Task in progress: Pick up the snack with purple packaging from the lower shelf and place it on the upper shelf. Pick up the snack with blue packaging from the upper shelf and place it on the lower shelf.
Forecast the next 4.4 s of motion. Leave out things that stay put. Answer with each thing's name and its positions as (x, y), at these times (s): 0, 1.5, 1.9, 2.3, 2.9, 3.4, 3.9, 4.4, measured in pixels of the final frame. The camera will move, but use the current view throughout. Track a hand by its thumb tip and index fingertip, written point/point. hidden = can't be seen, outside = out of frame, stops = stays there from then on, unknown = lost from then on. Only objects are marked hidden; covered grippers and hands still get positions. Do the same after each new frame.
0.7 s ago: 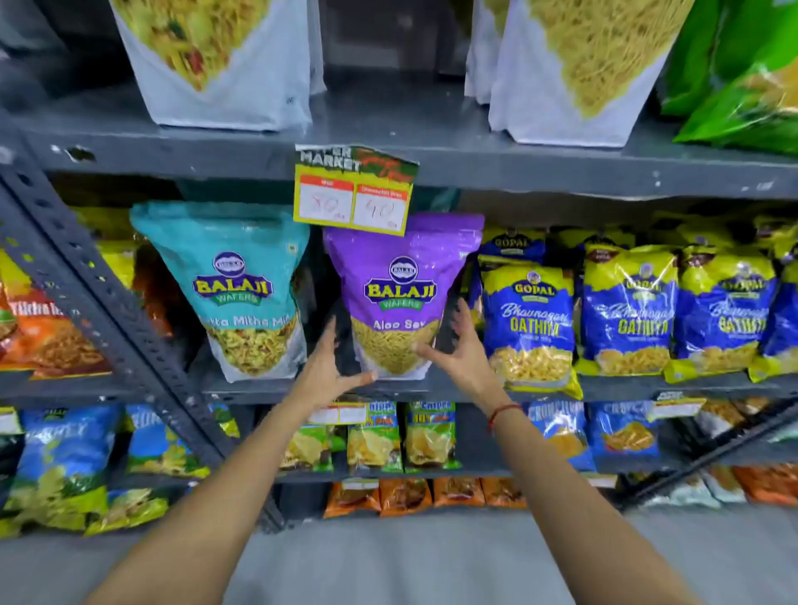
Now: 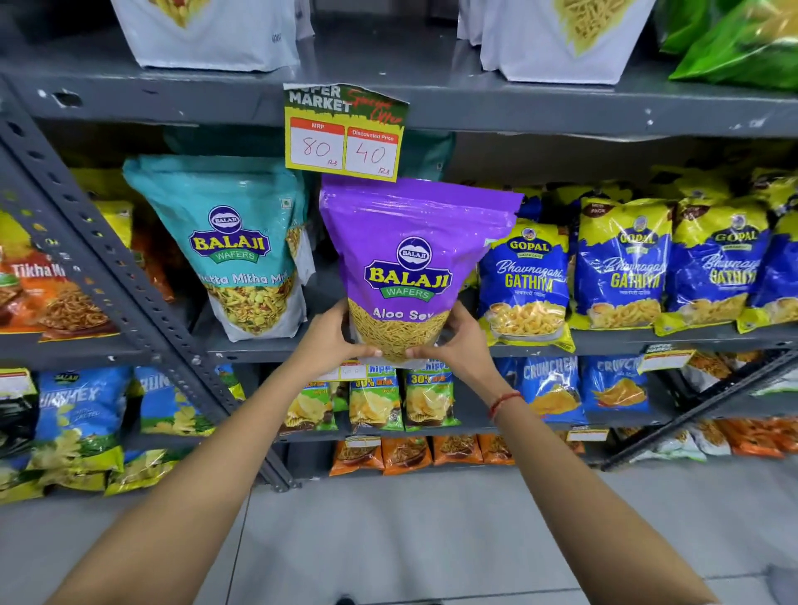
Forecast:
purple Balaji Aloo Sev pouch: (405, 271) outside stops
teal Balaji Khatta Mitha Mix pouch: (206, 27) (206, 27) (206, 27) outside outside (333, 232) (406, 266) (400, 256)
left hand: (389, 355)/(367, 307) outside outside outside (103, 183)/(23, 82) (343, 339)/(302, 285) (397, 333)/(367, 293) (392, 320)/(362, 282)
right hand: (405, 354)/(431, 306) outside outside outside (171, 151)/(228, 85) (364, 323)/(398, 277) (419, 328)/(438, 299) (416, 311)/(432, 282)

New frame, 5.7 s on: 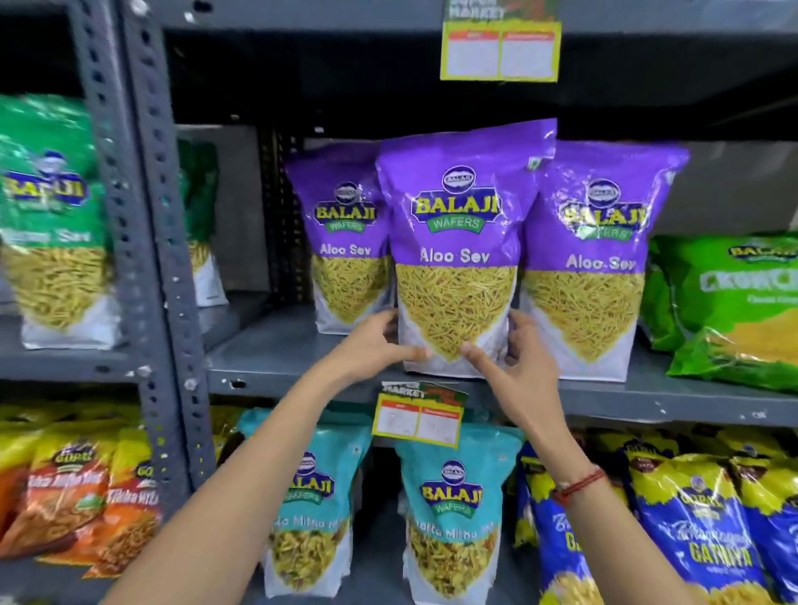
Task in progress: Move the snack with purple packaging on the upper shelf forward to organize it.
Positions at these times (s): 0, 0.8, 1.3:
purple Balaji Aloo Sev pouch: (458, 251) (334, 249) (334, 249)
left hand: (428, 355)/(425, 321) (312, 365)/(301, 308) (313, 365)/(300, 307)
right hand: (459, 342)/(494, 311) (341, 364)/(383, 298) (338, 364)/(382, 296)

